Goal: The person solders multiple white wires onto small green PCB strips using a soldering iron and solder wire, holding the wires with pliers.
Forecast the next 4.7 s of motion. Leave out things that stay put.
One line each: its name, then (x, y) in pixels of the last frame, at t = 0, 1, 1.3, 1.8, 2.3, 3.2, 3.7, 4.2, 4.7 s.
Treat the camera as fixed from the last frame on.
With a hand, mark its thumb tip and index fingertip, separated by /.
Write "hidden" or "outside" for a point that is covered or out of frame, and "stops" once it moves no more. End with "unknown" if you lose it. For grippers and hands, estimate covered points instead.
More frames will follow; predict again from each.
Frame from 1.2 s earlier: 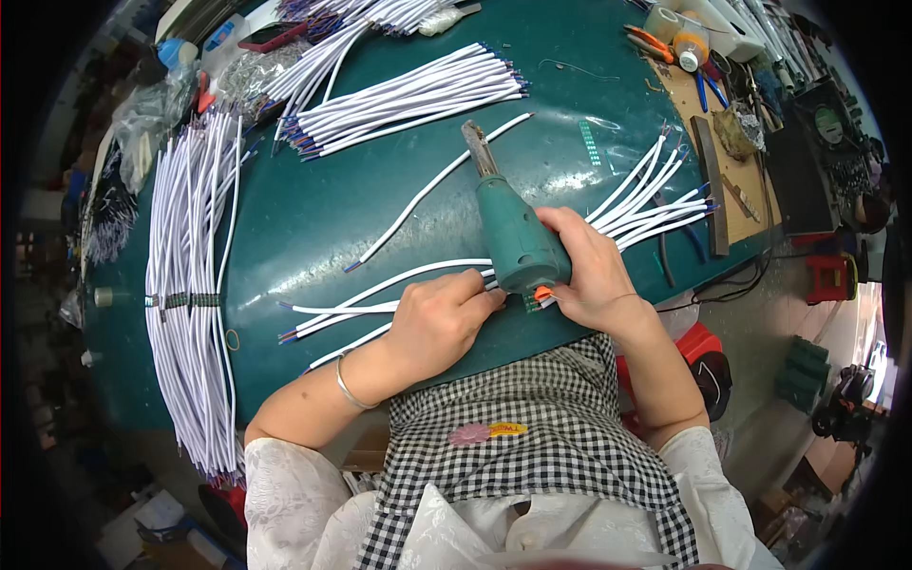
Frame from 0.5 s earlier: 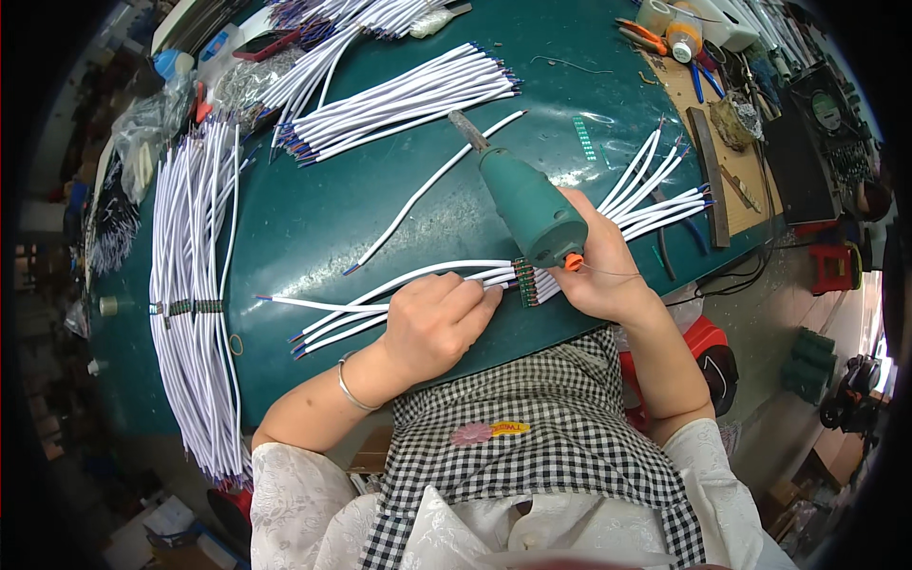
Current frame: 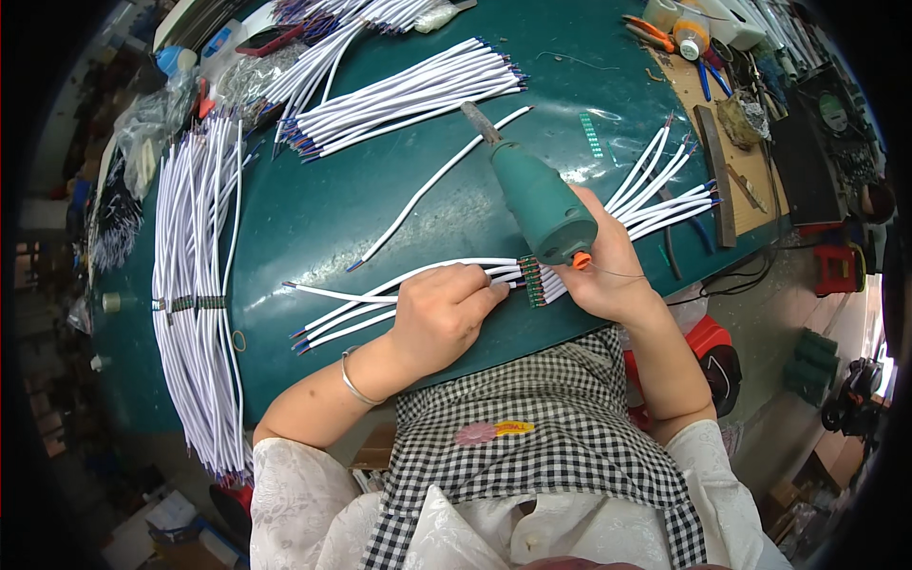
green soldering gun: (539, 199) (541, 198) (543, 199) (688, 288) (684, 331) (670, 344) (714, 326) (652, 226) (574, 198)
single white wire: (390, 299) (398, 299) (401, 299) (402, 296) (403, 283) (406, 286) (406, 287) (403, 289) hidden
left hand: (492, 298)/(502, 287) (503, 289)/(506, 278) (502, 289)/(515, 277) (502, 280)/(519, 267) (506, 277)/(520, 267) (511, 274)/(521, 265) (513, 274)/(520, 266) (507, 277)/(519, 269) (452, 276)/(465, 266)
right hand: (553, 257)/(545, 188) (554, 253)/(547, 186) (545, 249)/(549, 192) (646, 361)/(659, 288) (648, 394)/(659, 330) (632, 389)/(640, 366) (658, 387)/(676, 323) (603, 274)/(616, 221) (591, 249)/(592, 181)

